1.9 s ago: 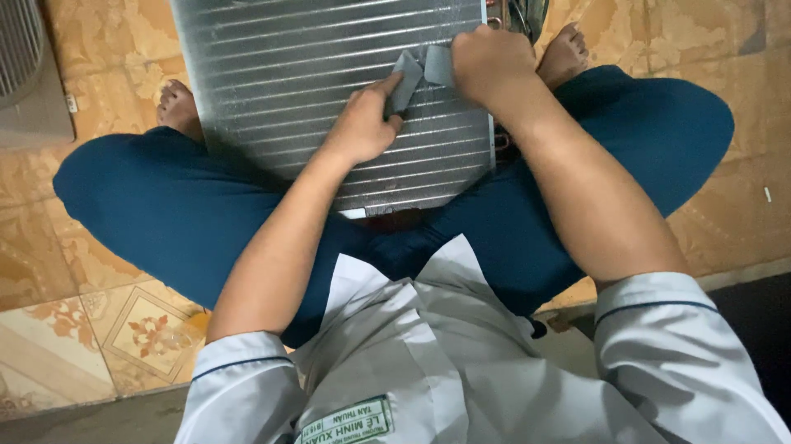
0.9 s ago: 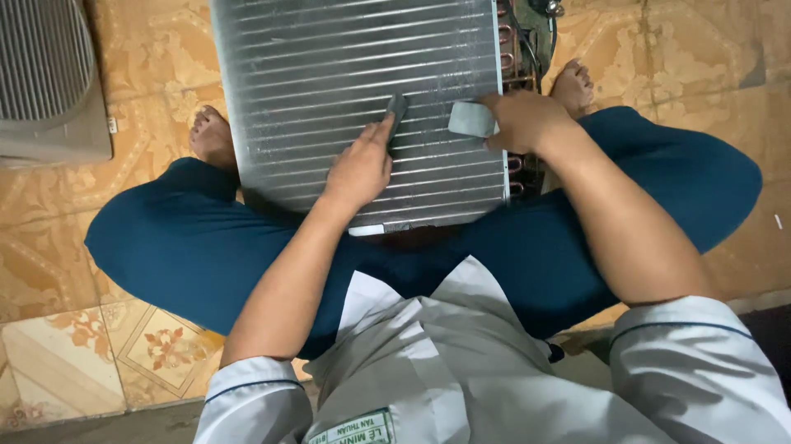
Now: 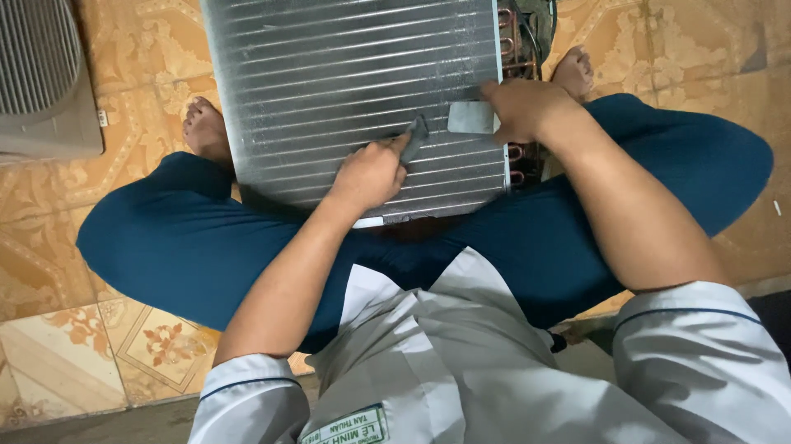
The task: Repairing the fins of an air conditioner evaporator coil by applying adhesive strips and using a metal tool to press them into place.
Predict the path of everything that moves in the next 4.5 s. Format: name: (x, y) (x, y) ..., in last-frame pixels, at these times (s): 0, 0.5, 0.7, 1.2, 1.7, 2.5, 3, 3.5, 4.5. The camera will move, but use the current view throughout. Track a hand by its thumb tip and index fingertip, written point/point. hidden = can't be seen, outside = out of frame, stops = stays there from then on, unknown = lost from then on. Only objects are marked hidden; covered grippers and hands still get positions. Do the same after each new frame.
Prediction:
flat metal fin tool: (413, 139) (415, 135) (419, 135) (420, 140) (418, 136) (407, 144) (401, 153) stops
flat metal fin tool with white tape band: (477, 117) (479, 112) (478, 114) (467, 116) (459, 122) stops
left hand: (395, 168)/(407, 131) (401, 174)/(405, 127) (398, 181)/(408, 126) (396, 178)/(405, 128) (396, 171)/(403, 123) (380, 176)/(391, 134) (60, 250)/(10, 208) (265, 344)/(258, 348) (274, 339)/(270, 337)
right hand: (503, 140)/(494, 102) (509, 126)/(514, 106) (505, 133)/(515, 105) (502, 126)/(491, 103) (490, 121)/(488, 103) (495, 122)/(498, 108) (468, 140)/(490, 100) (472, 146)/(497, 114) (474, 140)/(495, 125)

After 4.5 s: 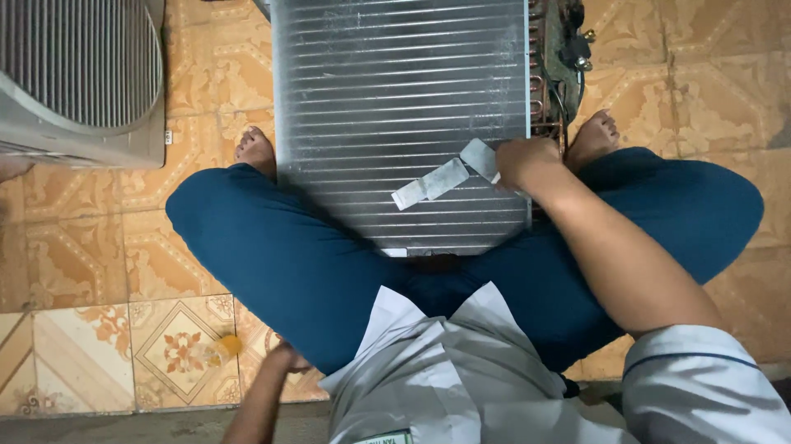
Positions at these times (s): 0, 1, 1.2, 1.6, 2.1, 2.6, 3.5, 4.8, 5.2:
flat metal fin tool: (430, 185) (435, 189) (433, 186) (428, 174) (432, 167) (430, 165) (427, 162) (421, 171) (419, 172)
flat metal fin tool with white tape band: (484, 162) (505, 142) (509, 140) (486, 158) (483, 157) (479, 158) (465, 157) (464, 165) (466, 171)
left hand: (294, 352)/(289, 351) (414, 200)/(406, 178) (410, 196)/(403, 181) (393, 202)/(398, 176) (407, 184)/(412, 165) (407, 185)/(410, 159) (403, 185)/(418, 147) (399, 195)/(406, 158) (394, 195)/(408, 157)
right hand: (498, 181)/(518, 169) (537, 142)/(537, 147) (548, 138)/(541, 139) (514, 158)/(514, 153) (515, 159)/(514, 149) (510, 154)/(516, 152) (487, 168)/(487, 149) (483, 177)/(495, 170) (486, 185)/(496, 181)

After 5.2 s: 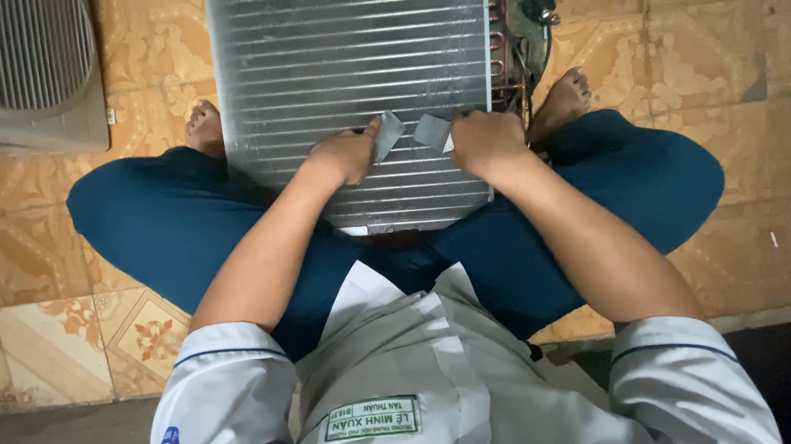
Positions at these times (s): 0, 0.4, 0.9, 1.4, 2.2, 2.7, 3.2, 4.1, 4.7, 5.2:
flat metal fin tool: (386, 136) (388, 134) (409, 145) stops
left hand: (359, 162)/(373, 119) (368, 162)/(376, 122) (396, 167)/(402, 131) (383, 164)/(401, 128) (388, 163)/(401, 131) (385, 164)/(401, 133) (382, 166)/(403, 134) (392, 162)/(401, 131) (391, 158)/(399, 139) (391, 164)/(400, 138)
right hand: (459, 148)/(470, 143) (476, 136)/(483, 142) (475, 131)/(478, 135) (477, 132)/(479, 128) (478, 132)/(479, 130) (475, 137)/(477, 135) (474, 140)/(475, 134) (479, 133)/(481, 129) stops

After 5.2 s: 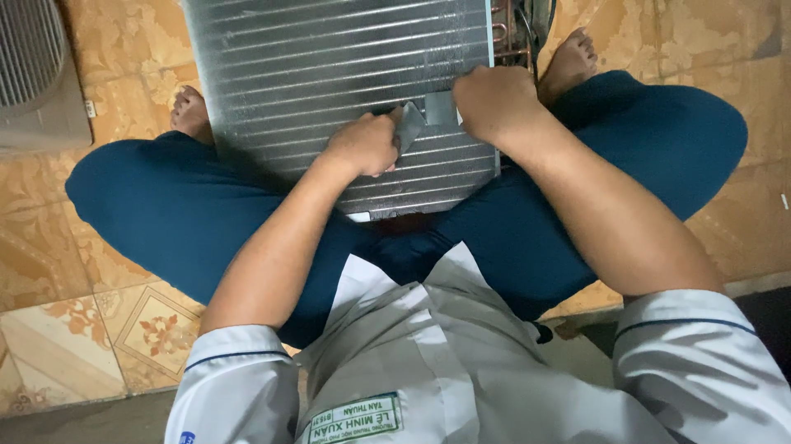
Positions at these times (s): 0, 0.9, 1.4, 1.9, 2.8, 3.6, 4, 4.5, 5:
flat metal fin tool: (408, 126) (405, 130) (403, 131) (417, 93) (421, 103) stops
flat metal fin tool with white tape band: (445, 110) (447, 113) (473, 99) (469, 80) (462, 83) (460, 85) (458, 85) (457, 85) (451, 90)
left hand: (390, 148)/(398, 120) (381, 159)/(400, 109) (385, 152)/(400, 113) (382, 123)/(412, 70) (401, 121)/(414, 81) (401, 123)/(411, 83) (403, 124)/(411, 82) (405, 123)/(413, 82) (407, 125)/(417, 84)
right hand: (478, 106)/(481, 103) (481, 113)/(473, 98) (520, 98)/(514, 103) (509, 93)/(508, 89) (500, 84)/(503, 79) (497, 86)/(501, 80) (495, 82)/(497, 80) (493, 84)/(489, 74) (480, 86)/(479, 75)

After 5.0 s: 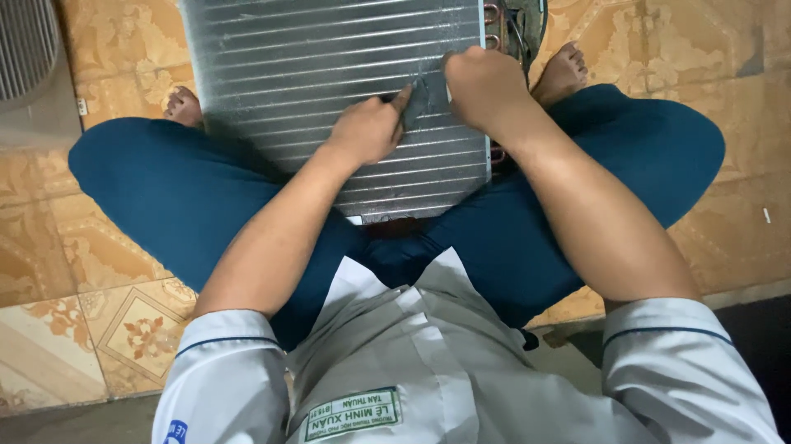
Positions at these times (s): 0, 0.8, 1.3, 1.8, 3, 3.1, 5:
flat metal fin tool: (413, 105) (405, 91) (407, 91) (411, 96) (400, 78) (400, 79) (378, 114)
flat metal fin tool with white tape band: (439, 92) (448, 70) (450, 75) (457, 74) (455, 68) (454, 69) (441, 99)
left hand: (396, 126)/(406, 86) (386, 120)/(398, 70) (385, 119)/(395, 73) (389, 135)/(401, 77) (383, 112)/(386, 61) (383, 115)/(385, 63) (239, 272)/(235, 265)
right hand: (466, 89)/(465, 78) (477, 82)/(485, 66) (480, 80)/(484, 64) (488, 79)/(489, 70) (489, 75)/(489, 65) (489, 78)/(489, 69) (561, 64)/(573, 47)

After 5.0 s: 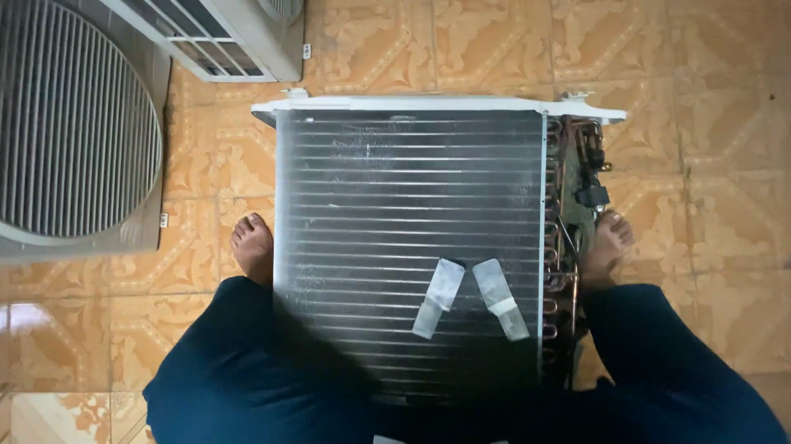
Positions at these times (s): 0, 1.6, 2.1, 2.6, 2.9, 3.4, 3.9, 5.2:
flat metal fin tool: (439, 297) (439, 297) (439, 297) (439, 297) (439, 297) (439, 297) (424, 281) (387, 278)
flat metal fin tool with white tape band: (501, 300) (501, 300) (501, 300) (501, 300) (501, 300) (501, 300) (464, 329) (507, 350)
finned air conditioner coil unit: (423, 247) (423, 247) (423, 247) (401, 254) (398, 257) (400, 258) (387, 260) (387, 260)
left hand: (269, 402)/(266, 393) (258, 351)/(245, 312) (291, 313)/(268, 303) (275, 305)/(262, 304) (273, 309)/(260, 310) (273, 312)/(260, 314) (415, 323)/(389, 298) (367, 265)/(378, 261)
right hand: (602, 223)/(616, 212) (732, 252)/(725, 249) (554, 337)/(558, 332) (515, 309)/(531, 299) (521, 305)/(526, 298) (524, 309)/(523, 307) (477, 321)/(503, 307) (490, 286)/(485, 267)

